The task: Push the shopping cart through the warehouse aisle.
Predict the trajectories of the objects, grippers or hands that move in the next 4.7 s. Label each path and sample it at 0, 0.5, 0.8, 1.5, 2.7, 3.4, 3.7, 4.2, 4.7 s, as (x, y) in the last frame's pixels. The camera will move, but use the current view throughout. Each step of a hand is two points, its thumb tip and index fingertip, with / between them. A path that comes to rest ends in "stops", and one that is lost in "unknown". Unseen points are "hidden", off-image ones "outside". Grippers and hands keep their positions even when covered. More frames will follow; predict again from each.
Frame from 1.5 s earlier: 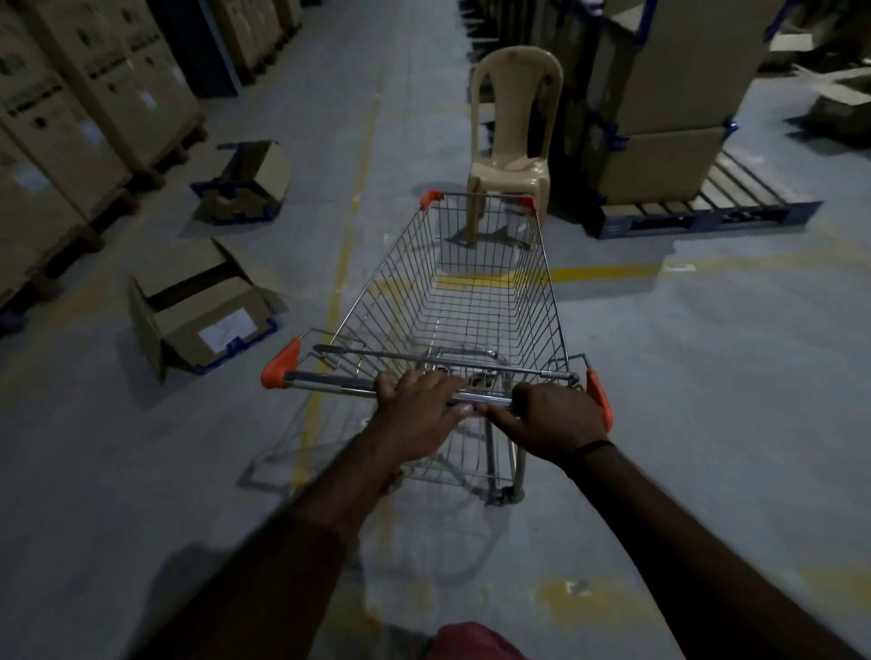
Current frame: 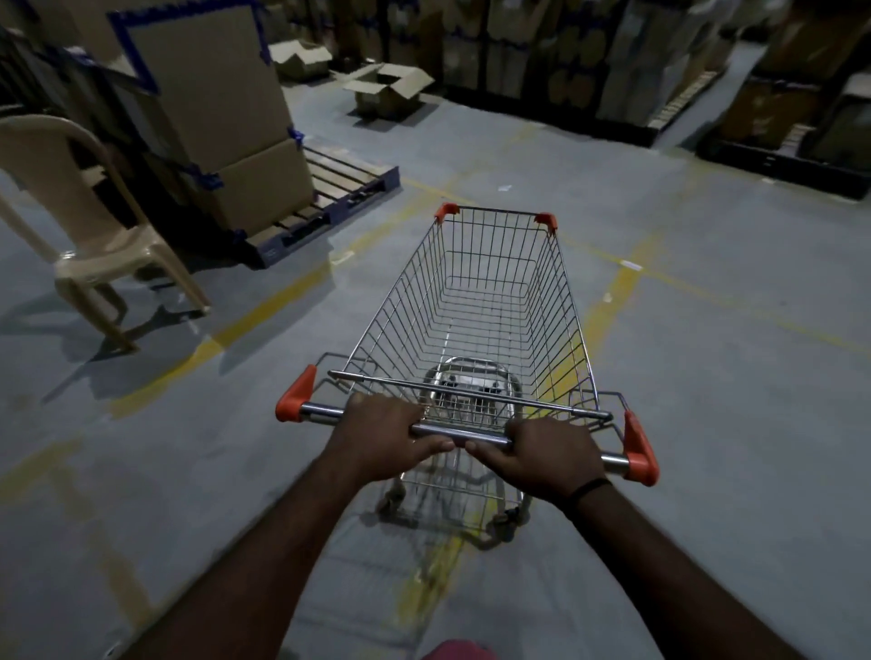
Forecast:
metal shopping cart with orange corners: (479, 340) (654, 311) (725, 293) outside outside outside outside outside outside
left hand: (453, 438)/(412, 432) (593, 406)/(542, 396) (658, 395)/(607, 375) (849, 422)/(799, 391) outside outside outside outside outside
right hand: (469, 445)/(521, 449) (602, 417)/(650, 445) (667, 402)/(709, 441) (865, 431)/outside outside outside outside outside outside

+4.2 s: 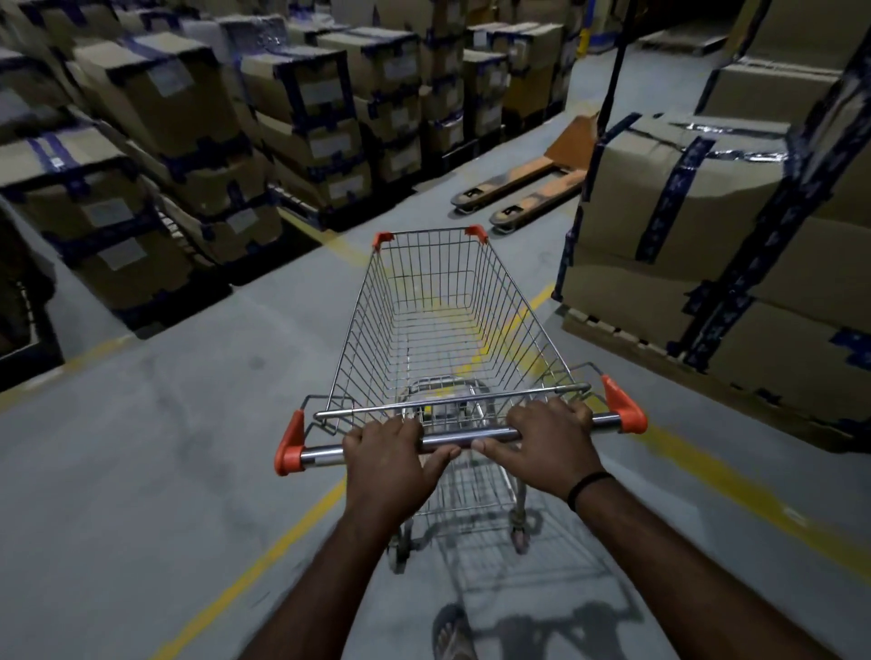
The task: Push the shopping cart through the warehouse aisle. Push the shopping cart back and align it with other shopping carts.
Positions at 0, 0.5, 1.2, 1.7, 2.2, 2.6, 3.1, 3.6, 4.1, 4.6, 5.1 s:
metal shopping cart with orange corners: (446, 354) (442, 217) (413, 138) (362, 117) (346, 105) (351, 87) (351, 87) hidden hidden hidden hidden
left hand: (454, 446)/(417, 450) (447, 297)/(422, 306) (421, 202)/(404, 214) (383, 171)/(372, 179) (366, 156)/(357, 163) (348, 131)/(350, 138) (313, 161)/(317, 163) (358, 251)/(359, 253) (465, 361)/(458, 359) (522, 581)/(509, 587) outside
right hand: (478, 441)/(513, 434) (466, 291)/(492, 298) (441, 193)/(448, 201) (399, 157)/(407, 170) (378, 150)/(393, 151) (350, 120)/(358, 131) (308, 139)/(321, 149) (340, 229)/(348, 239) (420, 326)/(420, 336) (448, 570)/(443, 562) outside

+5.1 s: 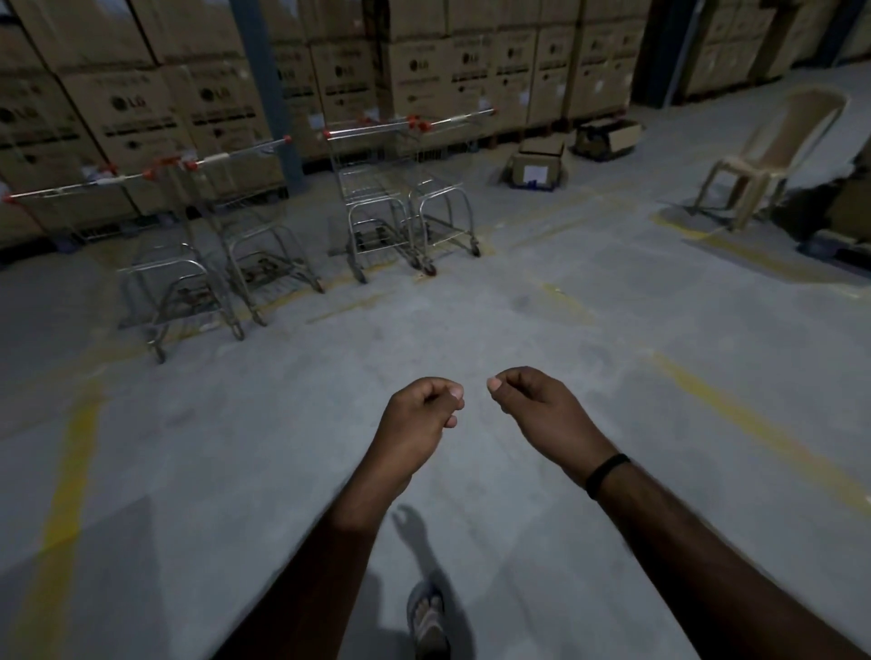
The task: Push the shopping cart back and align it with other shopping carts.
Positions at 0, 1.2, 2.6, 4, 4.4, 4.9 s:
metal shopping cart with white handle label: (438, 166) (438, 166) (438, 166) (447, 164) (471, 162) (505, 166)
left hand: (455, 387)/(465, 391) (482, 170)/(486, 173) (453, 107)/(453, 111) (447, 121)/(441, 129) (455, 122)/(451, 126) (473, 124)/(465, 134)
right hand: (490, 376)/(490, 394) (499, 157)/(499, 169) (462, 100)/(466, 105) (452, 122)/(462, 130) (462, 121)/(475, 134) (485, 120)/(501, 134)

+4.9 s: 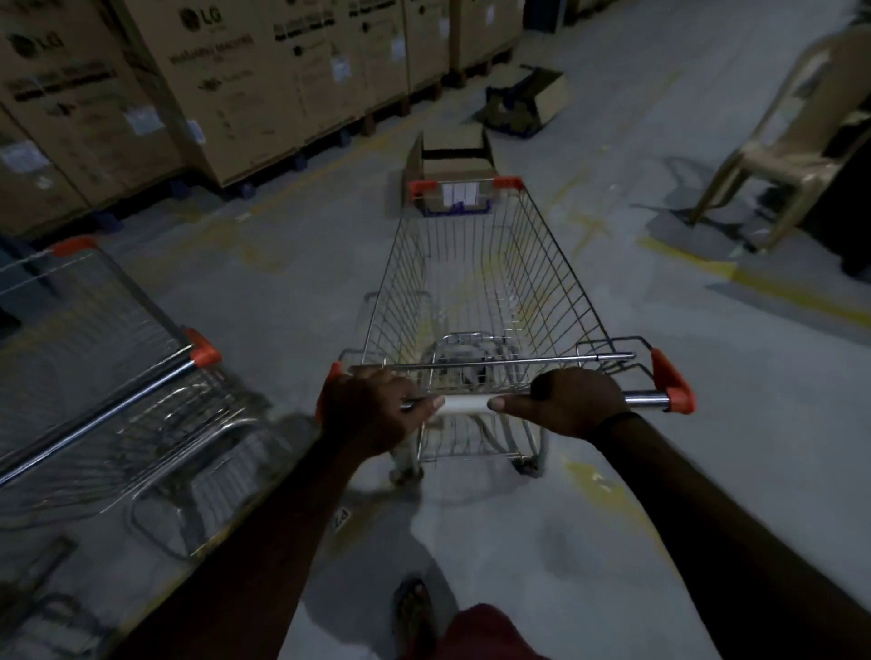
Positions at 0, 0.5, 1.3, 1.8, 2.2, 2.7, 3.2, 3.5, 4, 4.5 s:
metal shopping cart with white handle label: (476, 310) (586, 342) (767, 464) outside outside outside hidden hidden hidden hidden
left hand: (438, 394)/(405, 400) (549, 437)/(510, 429) (679, 549)/(626, 518) outside/(701, 613) outside outside unknown
right hand: (494, 406)/(550, 418) (612, 477)/(676, 499) (705, 585)/outside outside outside outside unknown

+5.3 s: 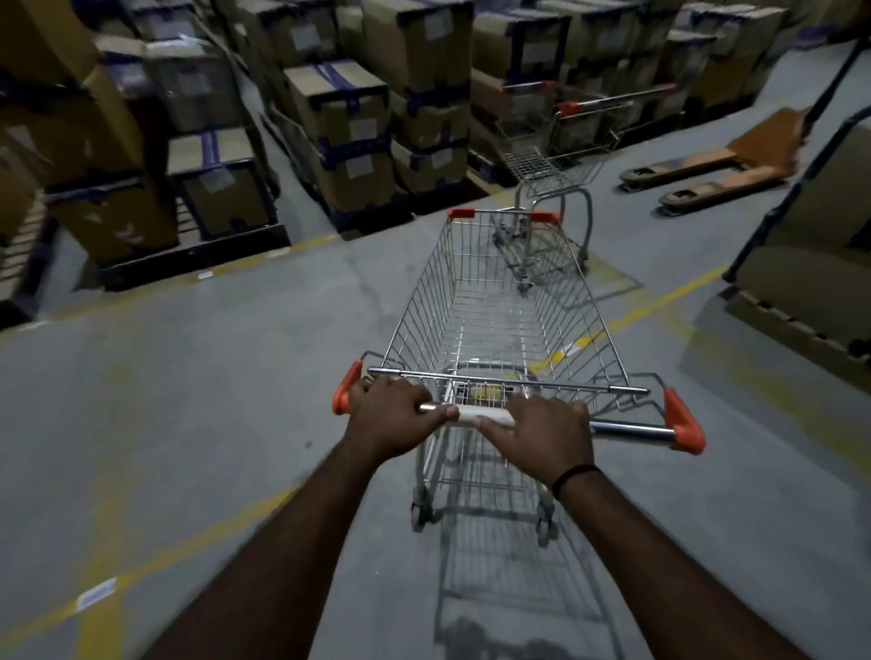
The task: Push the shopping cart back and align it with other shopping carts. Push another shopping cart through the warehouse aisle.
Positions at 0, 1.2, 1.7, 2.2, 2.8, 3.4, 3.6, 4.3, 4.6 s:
metal shopping cart with white handle label: (497, 340) (498, 144) (469, 114) (463, 98) (472, 78) (469, 73) stops
left hand: (455, 405)/(424, 410) (476, 189)/(457, 204) (459, 154)/(442, 171) (459, 139)/(444, 153) (477, 121)/(463, 133) (471, 116)/(459, 126) (469, 108)/(463, 123) (408, 80)/(407, 90) (341, 93)/(338, 105)
right hand: (474, 422)/(510, 418) (490, 194)/(506, 201) (471, 155)/(487, 168) (471, 134)/(484, 149) (488, 112)/(497, 125) (483, 107)/(489, 122) (482, 104)/(490, 117) (411, 74)/(415, 86) (341, 83)/(343, 96)

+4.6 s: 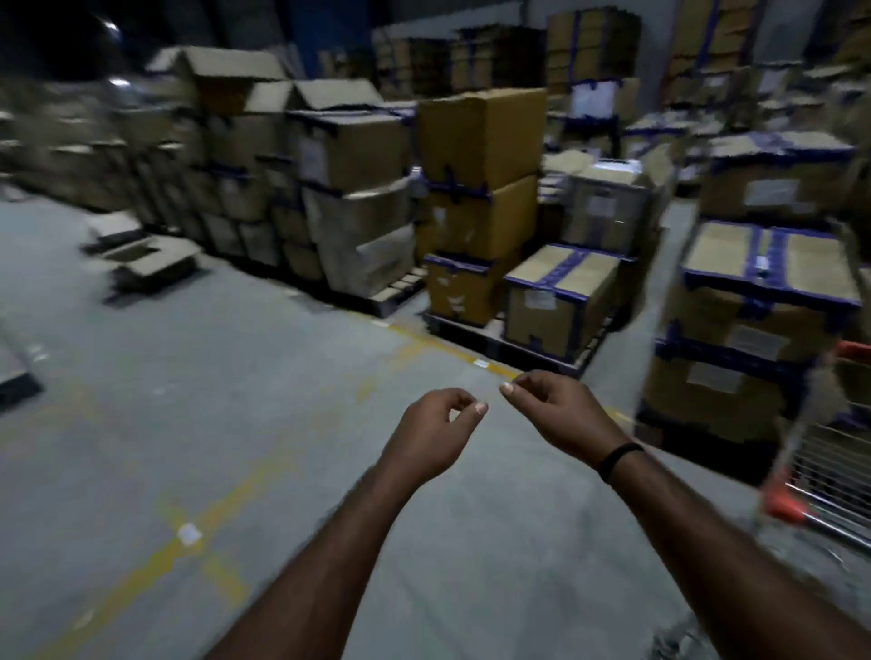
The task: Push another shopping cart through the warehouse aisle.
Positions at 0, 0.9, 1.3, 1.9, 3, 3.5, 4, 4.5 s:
left hand: (483, 400)/(480, 407) outside unknown
right hand: (501, 384)/(507, 398) outside outside unknown

